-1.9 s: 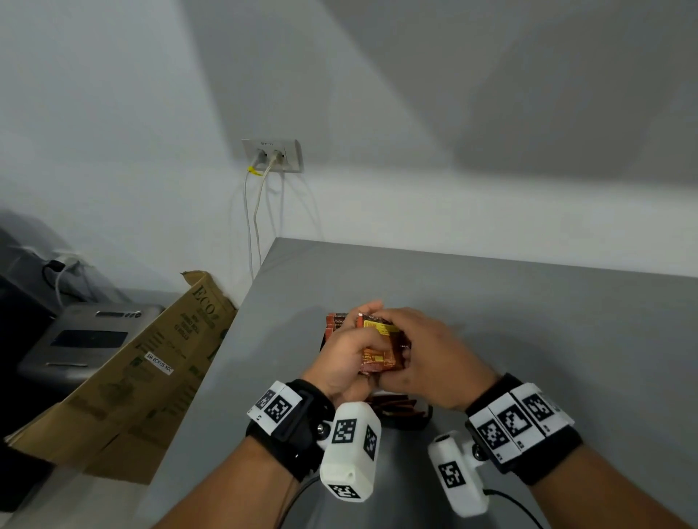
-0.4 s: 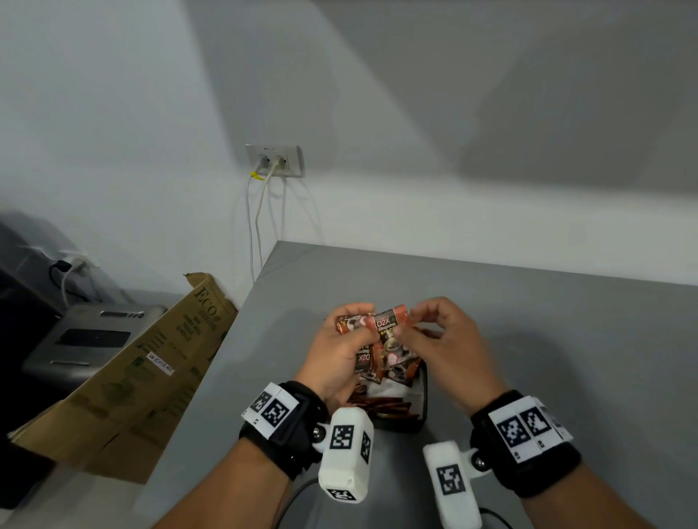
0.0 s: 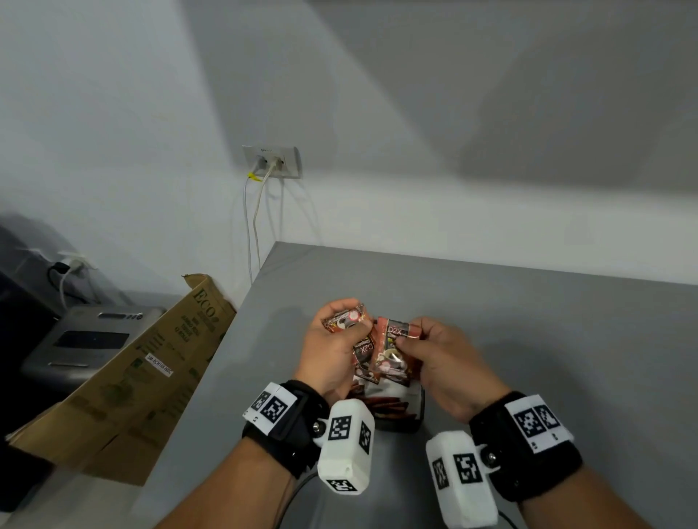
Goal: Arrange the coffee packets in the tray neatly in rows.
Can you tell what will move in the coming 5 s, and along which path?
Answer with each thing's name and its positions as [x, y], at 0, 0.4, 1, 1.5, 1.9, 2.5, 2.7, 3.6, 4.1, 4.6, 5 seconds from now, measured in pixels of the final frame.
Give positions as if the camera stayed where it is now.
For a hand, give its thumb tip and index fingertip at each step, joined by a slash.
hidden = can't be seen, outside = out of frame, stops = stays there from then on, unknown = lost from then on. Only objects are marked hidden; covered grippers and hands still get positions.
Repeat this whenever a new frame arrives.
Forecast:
bunch of orange coffee packets: [378, 340] [376, 344] [383, 327] [393, 333] [373, 347] [390, 330] [391, 338] [363, 371] [359, 335] [353, 329] [313, 337]
left hand: [369, 327]/[362, 306] [365, 320]/[359, 306] [375, 339]/[360, 320] [365, 346]/[361, 320] [361, 323]/[355, 309] [363, 338]/[370, 326] [346, 344]/[354, 326] [377, 361]/[384, 347] [380, 361]/[375, 305] [372, 357]/[357, 298] [332, 350]/[328, 324]
right hand: [395, 342]/[393, 335] [383, 349]/[385, 340] [407, 326]/[397, 310] [410, 327]/[399, 314] [387, 351]/[380, 336] [403, 323]/[399, 309] [416, 333]/[406, 310] [355, 405]/[340, 321] [380, 334]/[376, 325] [370, 330]/[366, 316] [410, 363]/[405, 357]

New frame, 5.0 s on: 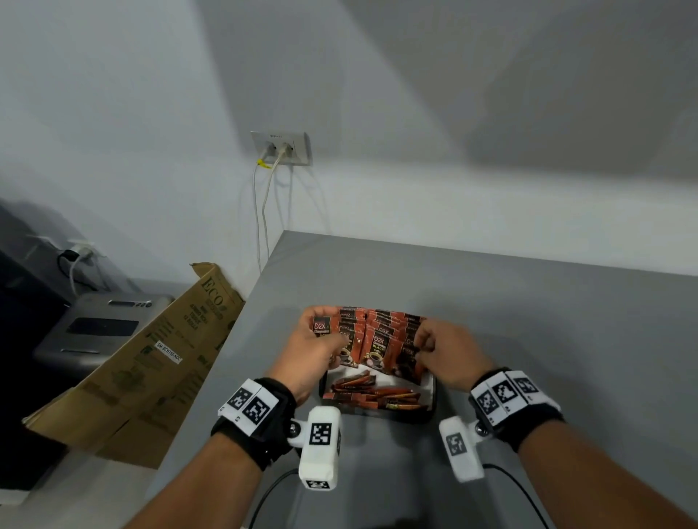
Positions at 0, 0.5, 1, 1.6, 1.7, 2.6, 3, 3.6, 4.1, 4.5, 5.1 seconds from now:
bunch of orange coffee packets: [325, 327] [343, 338] [328, 329] [343, 345] [349, 340] [326, 350] [345, 344] hidden hidden hidden hidden
left hand: [345, 341]/[340, 314] [354, 359]/[355, 325] [348, 341]/[342, 318] [352, 364]/[346, 330] [366, 364]/[358, 328] [319, 361]/[320, 340] [322, 353]/[317, 332] [339, 381]/[331, 361] [338, 383]/[330, 360] [339, 385]/[330, 361] [336, 374]/[330, 360]
right hand: [422, 354]/[418, 349] [419, 347]/[415, 336] [395, 324]/[390, 323] [380, 334]/[377, 328] [366, 340]/[361, 330] [353, 332]/[340, 325] [364, 328]/[356, 330] [356, 372]/[352, 363] [351, 376]/[349, 366] [348, 377]/[350, 369] [347, 377]/[350, 375]

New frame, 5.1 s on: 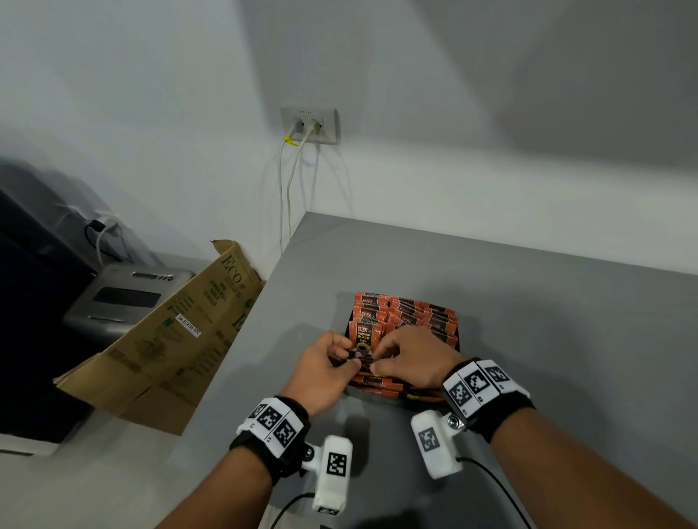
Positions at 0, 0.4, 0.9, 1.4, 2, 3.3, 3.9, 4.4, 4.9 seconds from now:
bunch of orange coffee packets: [364, 363] [366, 366] [392, 344] [406, 340] [413, 326] [419, 316] [415, 324] [413, 327] [407, 342]
left hand: [357, 360]/[352, 345] [355, 372]/[354, 349] [390, 329]/[396, 319] [411, 340]/[430, 324] [405, 330]/[409, 298] [393, 319]/[399, 292] [402, 321]/[401, 301] [393, 308]/[415, 310] [413, 343]/[427, 325]
right hand: [368, 364]/[371, 363] [371, 367]/[366, 361] [402, 329]/[389, 321] [397, 374]/[388, 296] [457, 296]/[459, 300] [442, 311]/[430, 299] [429, 316]/[425, 303] [420, 327]/[414, 308] [398, 387]/[394, 291]

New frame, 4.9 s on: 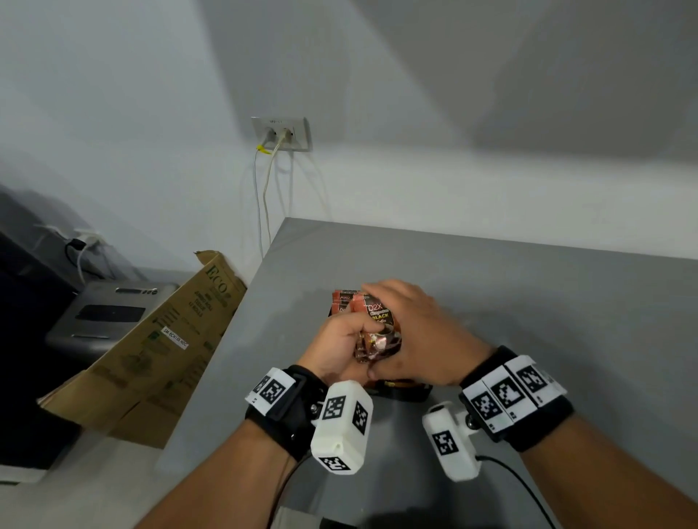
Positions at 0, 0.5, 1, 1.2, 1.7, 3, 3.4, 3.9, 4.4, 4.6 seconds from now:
bunch of orange coffee packets: [376, 329] [374, 332] [366, 331] [338, 333] [337, 335] [328, 333] [302, 332] [305, 345] [343, 331] hidden
orange and black coffee packet: hidden hidden [397, 310] [412, 318] [412, 342] hidden hidden hidden hidden hidden
left hand: [381, 329]/[395, 312] [381, 326]/[381, 294] [385, 334]/[370, 295] [346, 330]/[341, 300] [343, 341]/[339, 311] [337, 351]/[328, 323] [313, 335]/[312, 315] [308, 356]/[304, 332] [322, 336]/[312, 315] [311, 342]/[305, 323]
right hand: [369, 371]/[362, 283] [369, 327]/[364, 287] [410, 307]/[408, 302] [429, 311]/[423, 309] [422, 333]/[416, 330] [375, 322]/[372, 318] [358, 311]/[352, 309] [356, 323]/[342, 324] [356, 315]/[349, 312] [356, 331]/[340, 332]

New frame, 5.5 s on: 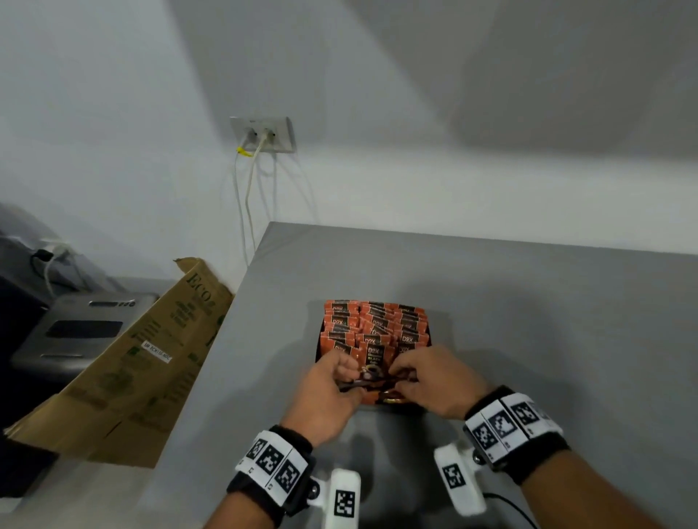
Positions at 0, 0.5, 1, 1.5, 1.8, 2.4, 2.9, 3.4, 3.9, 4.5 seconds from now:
bunch of orange coffee packets: [376, 382] [373, 380] [376, 380] [376, 379] [376, 380] [373, 340] [374, 360] [383, 363] [381, 344] [364, 345]
left hand: [362, 392]/[360, 371] [351, 387]/[356, 383] [353, 386]/[364, 387] [353, 392]/[366, 380] [345, 388]/[364, 378] [331, 330]/[328, 325] [384, 328]/[390, 321] [393, 352]/[398, 317] [402, 343]/[385, 305] [366, 305]/[376, 305]
right hand: [393, 383]/[384, 374] [385, 382]/[379, 376] [386, 380]/[377, 372] [387, 383]/[376, 370] [400, 370]/[385, 369] [415, 331]/[412, 317] [383, 349]/[383, 308] [371, 393]/[351, 312] [406, 342]/[388, 314] [420, 312]/[421, 311]

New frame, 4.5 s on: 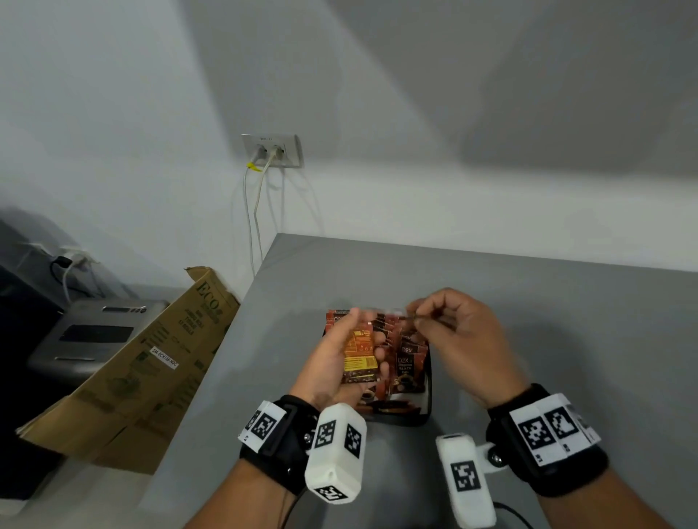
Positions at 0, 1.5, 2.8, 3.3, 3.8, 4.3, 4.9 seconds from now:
bunch of orange coffee packets: [361, 353] [378, 348] [397, 345] [371, 340] [359, 336] [318, 348] [320, 350]
left hand: [364, 314]/[374, 315] [362, 340]/[369, 315] [353, 350]/[362, 324] [387, 324]/[387, 322] [372, 325]/[370, 277] [329, 353]/[326, 315] [331, 359]/[331, 330]
right hand: [416, 322]/[416, 321] [400, 337]/[400, 329] [423, 329]/[411, 315] [378, 333]/[377, 313] [354, 370]/[328, 296] [373, 375]/[365, 359] [354, 414]/[363, 394]

